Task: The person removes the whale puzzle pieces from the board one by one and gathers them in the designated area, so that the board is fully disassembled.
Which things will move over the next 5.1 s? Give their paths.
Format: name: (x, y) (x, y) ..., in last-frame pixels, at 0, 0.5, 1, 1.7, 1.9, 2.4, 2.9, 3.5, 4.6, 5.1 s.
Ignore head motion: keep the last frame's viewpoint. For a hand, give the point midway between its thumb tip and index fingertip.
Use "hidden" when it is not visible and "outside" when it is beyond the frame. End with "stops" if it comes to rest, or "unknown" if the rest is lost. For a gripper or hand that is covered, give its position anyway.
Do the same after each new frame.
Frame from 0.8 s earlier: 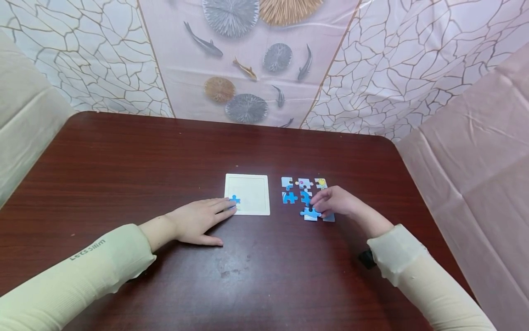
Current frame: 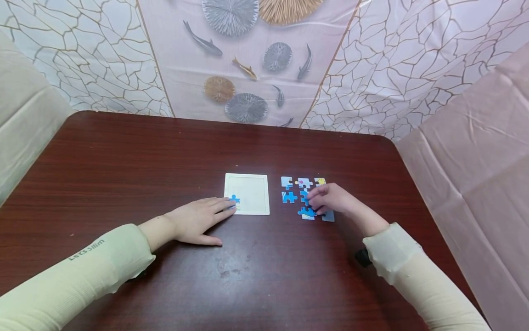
blue and white corner puzzle piece: (234, 201) (234, 201) (234, 201) (234, 201) (234, 201) (233, 202) (232, 200) (242, 199) (278, 205) (288, 209)
right hand: (311, 200) (282, 195) (257, 192) (244, 194) (243, 194) (241, 197) (241, 196) (250, 193) (284, 198) (294, 202)

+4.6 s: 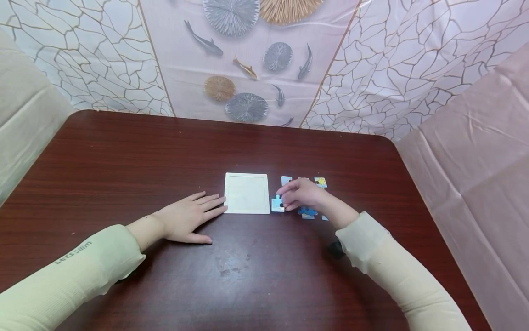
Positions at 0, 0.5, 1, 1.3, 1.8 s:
blue and white corner puzzle piece: (278, 204) (288, 209) stops
right hand: (284, 197) (294, 201) (296, 204) (297, 203) (299, 201)

